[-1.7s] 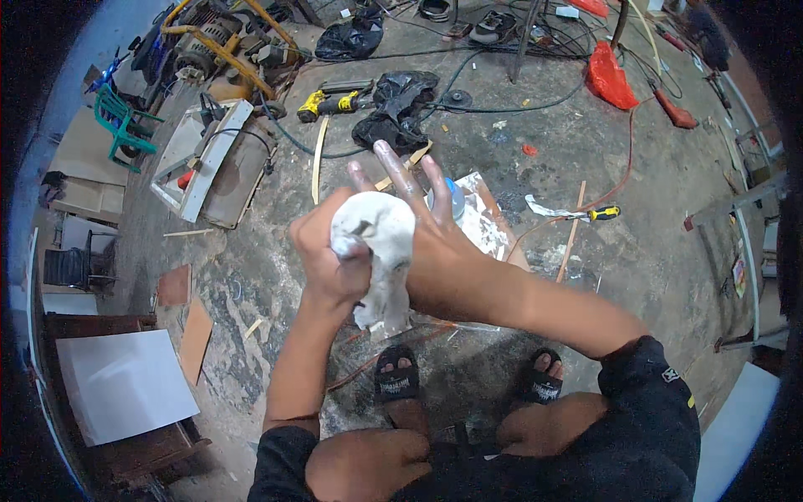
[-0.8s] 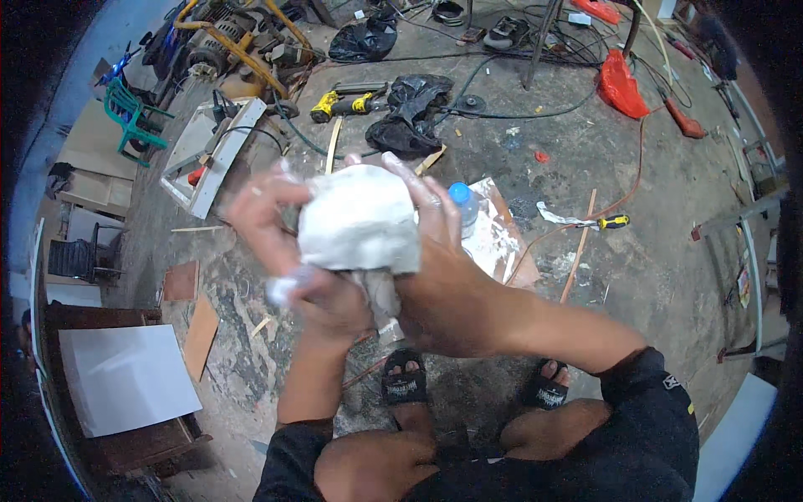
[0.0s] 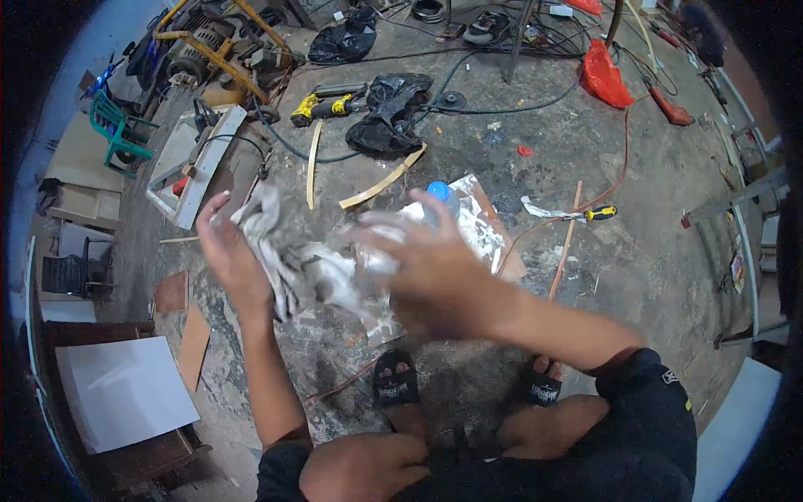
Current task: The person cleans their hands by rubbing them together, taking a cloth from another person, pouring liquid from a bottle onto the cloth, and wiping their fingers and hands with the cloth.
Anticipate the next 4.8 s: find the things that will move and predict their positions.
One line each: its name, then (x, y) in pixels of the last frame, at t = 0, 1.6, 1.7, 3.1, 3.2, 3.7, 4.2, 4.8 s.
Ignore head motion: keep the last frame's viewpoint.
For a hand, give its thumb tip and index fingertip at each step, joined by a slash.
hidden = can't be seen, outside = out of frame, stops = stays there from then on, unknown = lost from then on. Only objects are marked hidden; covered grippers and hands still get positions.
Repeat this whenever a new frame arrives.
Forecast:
dirty white cloth: (295, 257) (324, 260) (323, 261) (336, 261) (360, 252) (494, 255) (432, 285) (365, 292)
clear plastic bottle with blue cap: (440, 202) (439, 168) (437, 169) (449, 200) stops
left hand: (225, 211)/(227, 197) (278, 208)/(306, 211) (279, 207)/(305, 212) (274, 215)/(290, 189) (345, 232)/(319, 185) (491, 251)/(470, 228) (418, 207)/(400, 204) (225, 186)/(228, 176)
right hand: (394, 293)/(373, 271) (425, 148)/(441, 146) (423, 155)/(440, 152) (514, 110)/(438, 134) (486, 117)/(399, 136) (387, 185)/(325, 213) (394, 237)/(372, 245) (414, 269)/(399, 294)

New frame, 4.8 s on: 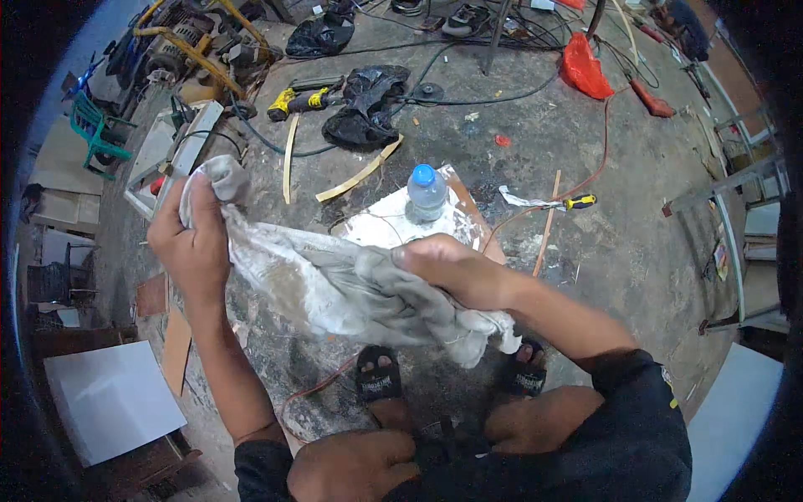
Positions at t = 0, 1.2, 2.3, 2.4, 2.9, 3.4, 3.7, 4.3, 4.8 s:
dirty white cloth: (345, 282) (211, 259) (277, 215) (243, 228) (315, 264) (304, 268) (321, 263) (391, 219) (477, 205)
left hand: (205, 179)/(208, 169) (154, 234)/(184, 213) (285, 204)/(277, 198) (219, 227)/(251, 207) (211, 235)/(283, 202) (203, 232)/(292, 218) (202, 270)/(293, 191) (187, 266)/(309, 161) (224, 241)/(300, 172)
right hand: (394, 258)/(379, 284) (444, 181)/(332, 219) (487, 162)/(359, 203) (492, 151)/(364, 181) (428, 231)/(353, 151) (387, 274)/(430, 251) (353, 309)/(359, 218) (384, 238)/(387, 183) (467, 230)/(472, 175)

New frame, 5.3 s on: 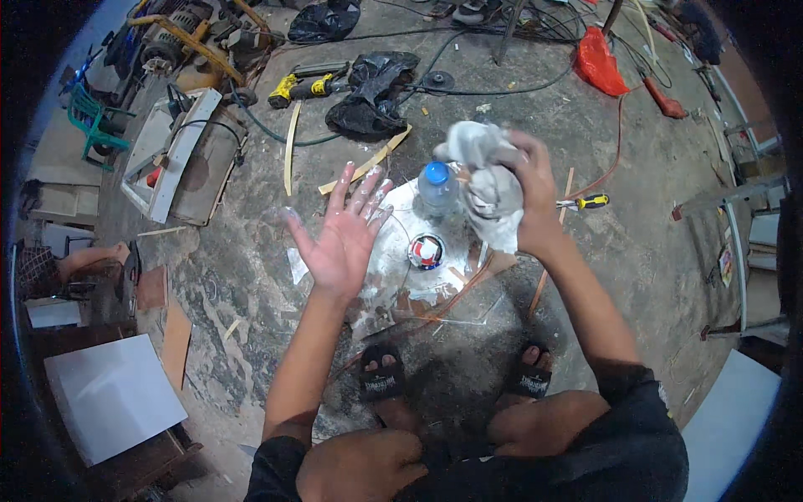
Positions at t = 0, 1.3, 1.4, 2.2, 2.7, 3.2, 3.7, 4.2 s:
dirty white cloth: (487, 182) (539, 209) (538, 207) (486, 174) (450, 180) (487, 170) (446, 193) (389, 242)
clear plastic bottle with blue cap: (435, 191) (481, 112) (488, 109) (452, 192) (434, 207) hidden hidden hidden
left hand: (280, 208)/(356, 164) (261, 213)/(310, 178) (262, 212)/(312, 178) (253, 215)/(305, 181) (256, 212)/(324, 176) (253, 213)/(342, 173) (180, 248)/(327, 163) (191, 251)/(333, 180)
right hand: (478, 199)/(495, 154) (527, 163)/(515, 159) (524, 164)/(511, 160) (476, 170)/(477, 134) (449, 182)/(453, 144) (457, 184)/(474, 127) (436, 215)/(425, 192) (409, 264)/(383, 249)

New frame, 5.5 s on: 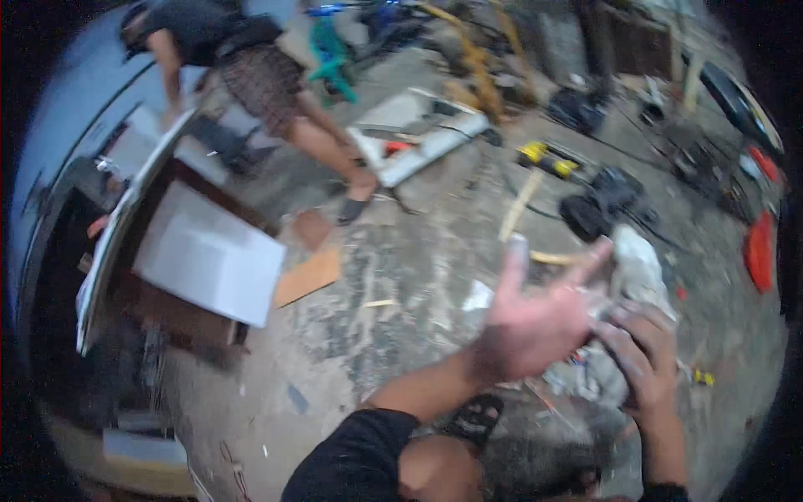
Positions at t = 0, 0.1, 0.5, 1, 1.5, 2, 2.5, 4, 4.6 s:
dirty white cloth: (634, 301) (630, 300) (667, 308) (661, 318) (680, 339) (618, 357) (638, 344) (642, 343) (643, 318)
left hand: (529, 241)/(588, 245) (517, 236)/(609, 241) (520, 216)/(625, 213) (476, 218)/(600, 202) (487, 239)/(605, 212) (464, 241)/(594, 225) (477, 216)/(601, 228) (493, 241)/(596, 238) (487, 257)/(605, 267)
right hand: (607, 355)/(607, 327) (617, 350)/(631, 324) (712, 315)/(713, 263) (686, 323)/(687, 283) (672, 327)/(701, 288) (607, 369)/(617, 331) (622, 367)/(632, 337) (626, 373)/(629, 339) (618, 366)/(618, 351)

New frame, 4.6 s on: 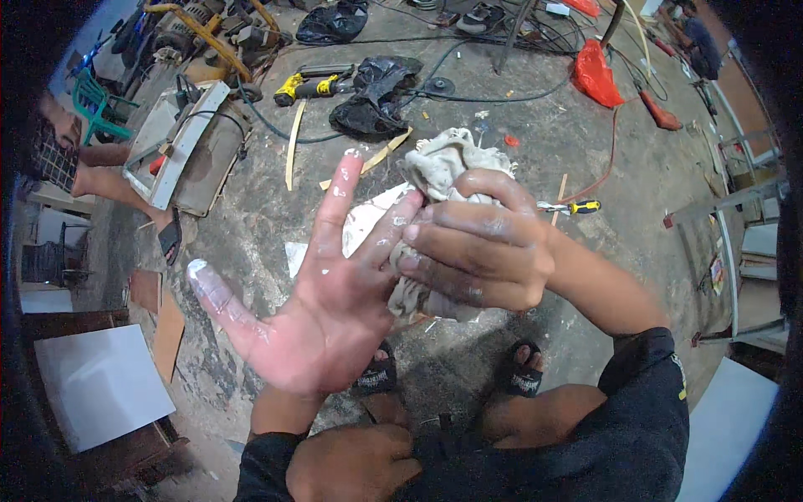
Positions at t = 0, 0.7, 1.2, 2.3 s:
dirty white cloth: (452, 201) (519, 217) (484, 224) (520, 256)
left hand: (185, 260)/(354, 169) (174, 265)/(349, 174) (176, 354)/(350, 186) (176, 324)/(367, 178)
right hand: (450, 272)/(434, 259) (513, 229)/(508, 202) (483, 284)/(459, 256) (511, 315)/(498, 289)

